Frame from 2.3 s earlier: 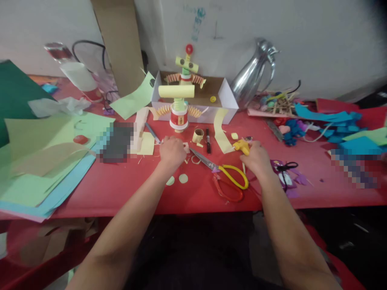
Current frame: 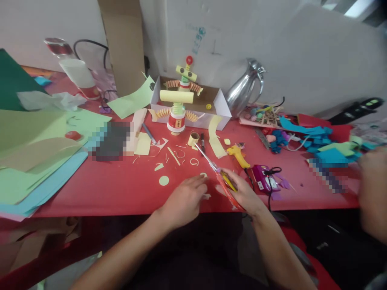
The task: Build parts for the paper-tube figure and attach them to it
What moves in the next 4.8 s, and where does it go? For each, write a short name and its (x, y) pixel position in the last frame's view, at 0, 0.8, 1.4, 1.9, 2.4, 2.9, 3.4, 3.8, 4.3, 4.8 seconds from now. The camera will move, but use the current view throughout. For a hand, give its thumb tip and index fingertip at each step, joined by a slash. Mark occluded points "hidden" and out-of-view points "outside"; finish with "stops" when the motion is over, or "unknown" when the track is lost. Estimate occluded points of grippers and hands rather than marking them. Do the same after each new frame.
scissors with yellow and red handles: (220, 176) (235, 189) (304, 180) (226, 193) (201, 206) (198, 204) (198, 208) (197, 208) (196, 211) (196, 211)
pink paper scrap with holes: (206, 196) (169, 171) (189, 190) (177, 177) (181, 164) (176, 167) (172, 167) (174, 166) (176, 166) (179, 170)
pale green paper circle: (204, 176) (195, 179) stops
left hand: (202, 192)/(206, 193) (170, 171)/(167, 174) (184, 192)/(195, 185) (179, 178)/(178, 181) (183, 167)/(173, 162) (177, 170)/(168, 163) (172, 167)/(161, 161) (173, 173)/(162, 164) (168, 171)/(157, 162) (164, 168)/(153, 160)
right hand: (215, 188)/(216, 170) (257, 197)/(235, 209) (328, 189)/(289, 189) (225, 199)/(212, 192) (203, 215)/(192, 206) (203, 208)/(192, 211) (202, 211)/(188, 207) (200, 211)/(186, 208) (200, 213)/(185, 209) (198, 216)/(185, 212)

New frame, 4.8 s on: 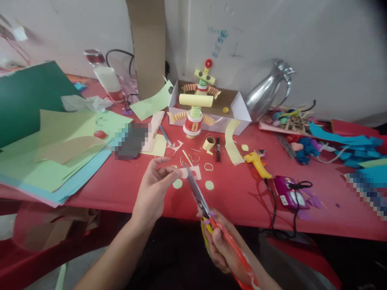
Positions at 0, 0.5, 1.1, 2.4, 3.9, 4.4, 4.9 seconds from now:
scissors with yellow and red handles: (210, 219) (210, 220) (210, 221) (210, 224) (219, 167) stops
yellow hot glue gun: (256, 162) (256, 162) (256, 162) (256, 162) (256, 162) (255, 159) (240, 168)
left hand: (181, 171)/(170, 161) (185, 175)/(173, 164) (181, 174)/(170, 163) (177, 172)/(167, 162) (176, 161)/(173, 154) (177, 177)/(175, 172) (167, 194)/(172, 189)
right hand: (214, 227)/(198, 218) (213, 227)/(199, 218) (213, 230)/(199, 221) (211, 234)/(198, 224) (246, 163)/(240, 160) (255, 167)/(261, 162) unknown

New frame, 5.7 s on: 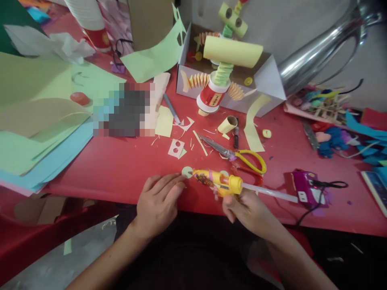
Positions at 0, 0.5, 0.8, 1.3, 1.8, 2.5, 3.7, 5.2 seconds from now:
yellow hot glue gun: (223, 183) (220, 183) (220, 183) (220, 182) (220, 179) (299, 150) (286, 154) (286, 154)
left hand: (171, 190)/(186, 187) (172, 191)/(186, 187) (173, 190)/(187, 186) (173, 191)/(188, 187) (175, 190)/(188, 187) (174, 189)/(186, 187) (185, 170)/(189, 159) (183, 170)/(190, 166)
right hand: (222, 193)/(233, 218) (219, 193)/(230, 216) (217, 194)/(229, 215) (215, 195)/(231, 216) (213, 193)/(234, 214) (283, 161)/(282, 181) (197, 194)/(193, 178) (197, 193)/(195, 177)

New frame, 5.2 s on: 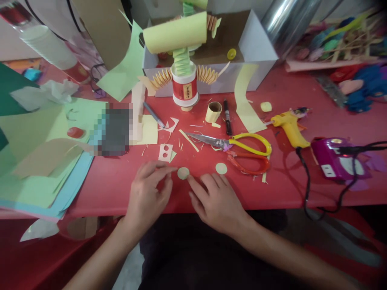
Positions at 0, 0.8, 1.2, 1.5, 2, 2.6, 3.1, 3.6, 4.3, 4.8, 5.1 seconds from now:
yellow hot glue gun: (290, 126) (290, 126) (290, 126) (290, 126) (290, 126) (290, 126) (278, 117) (342, 98) (227, 188) (217, 186) (219, 184)
pale green paper circle: (183, 173) (183, 173) (183, 173) (183, 173) (186, 166) (182, 156) (177, 121) (188, 164) (191, 178) stops
left hand: (170, 175)/(178, 169) (172, 185)/(177, 175) (155, 178)/(158, 182) (159, 176)/(167, 170) (179, 169)/(181, 162) (184, 158)/(187, 162) (182, 120)/(178, 118) (187, 162)/(191, 160) (183, 197)/(187, 186) stops
right hand: (193, 193)/(189, 178) (192, 195)/(188, 177) (185, 194)/(185, 172) (185, 194)/(183, 170) (233, 179)/(225, 173) (256, 140)/(251, 130) (279, 129)/(287, 116) (310, 122)/(320, 114) (231, 203)/(245, 226) (219, 198)/(235, 213) (220, 199)/(240, 215)

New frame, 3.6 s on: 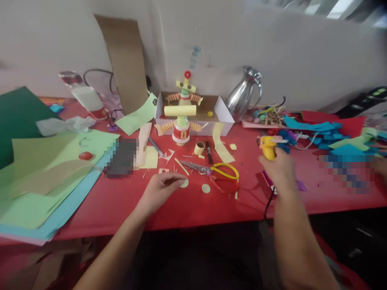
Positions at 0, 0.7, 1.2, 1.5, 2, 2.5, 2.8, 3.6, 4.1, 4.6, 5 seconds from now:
yellow hot glue gun: (268, 146) (212, 195) (207, 196) (208, 194) (208, 197) (206, 192) (206, 195) (238, 161) stops
pale green paper circle: (184, 183) (185, 196) stops
left hand: (184, 179)/(187, 179) (178, 213)/(182, 202) (179, 213)/(183, 202) (179, 213)/(183, 202) (179, 213)/(183, 202) (180, 212)/(183, 202) (180, 211)/(183, 202) (183, 210)/(180, 195) (177, 202)/(181, 195) (177, 201)/(181, 197) (172, 202)/(183, 195)
right hand: (258, 158)/(262, 153) (214, 204)/(225, 226) (206, 206)/(218, 220) (207, 207)/(221, 220) (206, 207)/(220, 220) (205, 206)/(219, 219) (206, 208)/(224, 221) (222, 178)/(223, 170) (188, 201)/(194, 206) (190, 201)/(193, 203) (195, 205)/(192, 200)

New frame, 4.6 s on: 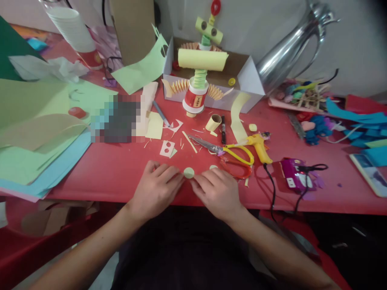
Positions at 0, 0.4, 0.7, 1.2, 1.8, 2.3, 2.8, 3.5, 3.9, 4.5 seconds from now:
pale green paper circle: (189, 172) (190, 174) (190, 175) (185, 199) (191, 195) (230, 99) (194, 65) (206, 62) stops
left hand: (181, 178)/(185, 174) (174, 179)/(187, 172) (181, 184)/(189, 172) (171, 206)/(187, 201) (172, 199)/(177, 186) (167, 59)/(167, 55) (185, 63)/(191, 46) (190, 61)/(197, 49) stops
right hand: (195, 180)/(197, 182) (200, 185)/(197, 179) (201, 186)/(199, 180) (202, 201)/(200, 195) (200, 194)/(199, 197) (240, 99)/(240, 103) (202, 56)/(204, 61) (214, 54)/(215, 60) (216, 57)/(216, 57) (207, 62)/(214, 49)

